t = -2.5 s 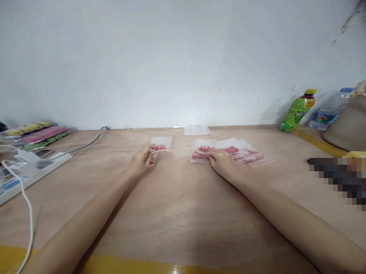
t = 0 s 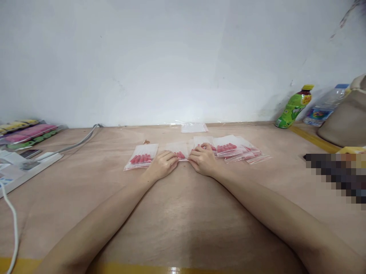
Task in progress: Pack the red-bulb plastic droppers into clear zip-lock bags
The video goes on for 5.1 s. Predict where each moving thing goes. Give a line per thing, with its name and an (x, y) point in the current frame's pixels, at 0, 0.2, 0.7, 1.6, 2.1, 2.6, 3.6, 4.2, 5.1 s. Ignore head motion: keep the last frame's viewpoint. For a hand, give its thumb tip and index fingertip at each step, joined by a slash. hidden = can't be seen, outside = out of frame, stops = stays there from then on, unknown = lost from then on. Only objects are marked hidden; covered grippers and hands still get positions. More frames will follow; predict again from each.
clear zip bag of red droppers: (178, 151) (177, 153) (179, 153) (145, 154) (147, 153) (147, 153) (147, 153) hidden hidden
clear zip bag of red droppers: (204, 145) (204, 145) (204, 145) (199, 149) (183, 150) (184, 150) (184, 151) (149, 153) (153, 149)
clear zip bag of red droppers: hidden hidden hidden hidden (202, 145) (202, 145) (202, 145) (197, 151) (199, 147)
left hand: (178, 161)/(179, 162) (172, 162)/(170, 165) (173, 161)/(170, 160) (138, 164)/(134, 163) (177, 160)/(180, 158) (180, 160)/(182, 158) (190, 158)/(189, 160) (160, 159)/(159, 162) (150, 153)/(154, 153)
right hand: (189, 159)/(189, 161) (190, 159)/(190, 161) (192, 160)/(192, 158) (207, 151)/(205, 152) (185, 160)/(183, 158) (195, 158)/(195, 157) (196, 157)/(195, 159) (206, 153)/(205, 155) (197, 162)/(195, 153)

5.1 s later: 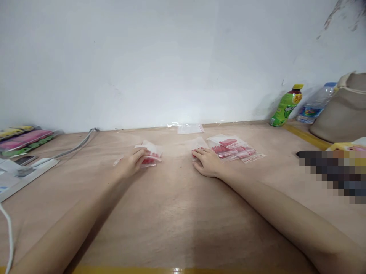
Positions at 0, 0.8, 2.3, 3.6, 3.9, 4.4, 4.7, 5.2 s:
clear zip bag of red droppers: (196, 148) (185, 151) (187, 152) (185, 154) (185, 154) (177, 153) (153, 153) (152, 155)
clear zip bag of red droppers: (224, 142) (224, 142) (224, 142) (224, 142) (224, 142) (221, 144) (219, 143) (188, 152)
left hand: (147, 156)/(151, 156) (185, 162)/(189, 157) (195, 163)/(196, 161) (175, 162)/(177, 164) (174, 161)/(175, 164) (172, 159)/(175, 153) (148, 158)/(154, 153) (175, 166)/(178, 158)
right hand: (194, 163)/(192, 155) (200, 158)/(200, 158) (201, 157)/(199, 161) (200, 158)/(199, 160) (199, 161)/(199, 162) (219, 146)/(225, 143) (224, 145)/(220, 145) (190, 160)/(185, 158)

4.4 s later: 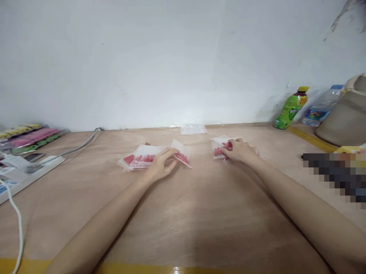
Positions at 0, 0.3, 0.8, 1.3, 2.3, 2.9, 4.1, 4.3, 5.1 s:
clear zip bag of red droppers: (181, 153) (157, 152) (139, 156) stops
clear zip bag of red droppers: (225, 145) (222, 144) (191, 153) (192, 153) (192, 153) (193, 154) (162, 156) stops
clear zip bag of red droppers: hidden hidden (223, 147) (223, 147) (223, 147) (223, 147) (192, 152) stops
left hand: (175, 159)/(179, 153) (152, 157)/(157, 152) (178, 166)/(181, 158) (185, 163)/(185, 164) (190, 162)/(187, 165) (191, 166)/(192, 157) (190, 164)/(193, 161) (188, 163)/(191, 161) (199, 161)/(197, 163)
right hand: (223, 147)/(228, 145) (227, 146)/(223, 146) (193, 160)/(188, 158) (205, 161)/(205, 162) (206, 160)/(205, 163) (206, 164)/(205, 154) (205, 163)/(202, 161) (205, 162)/(201, 160) (202, 160)/(203, 162)

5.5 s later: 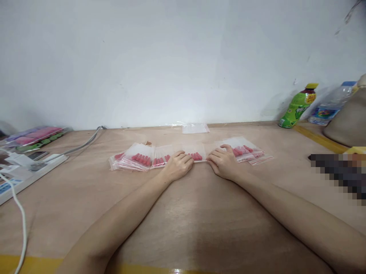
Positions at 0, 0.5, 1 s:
clear zip bag of red droppers: (194, 152) (195, 154) (181, 146)
left hand: (193, 161)/(192, 163) (188, 161)/(184, 163) (173, 152)/(176, 150)
right hand: (208, 159)/(208, 162) (210, 160)/(211, 162) (213, 157)/(219, 156)

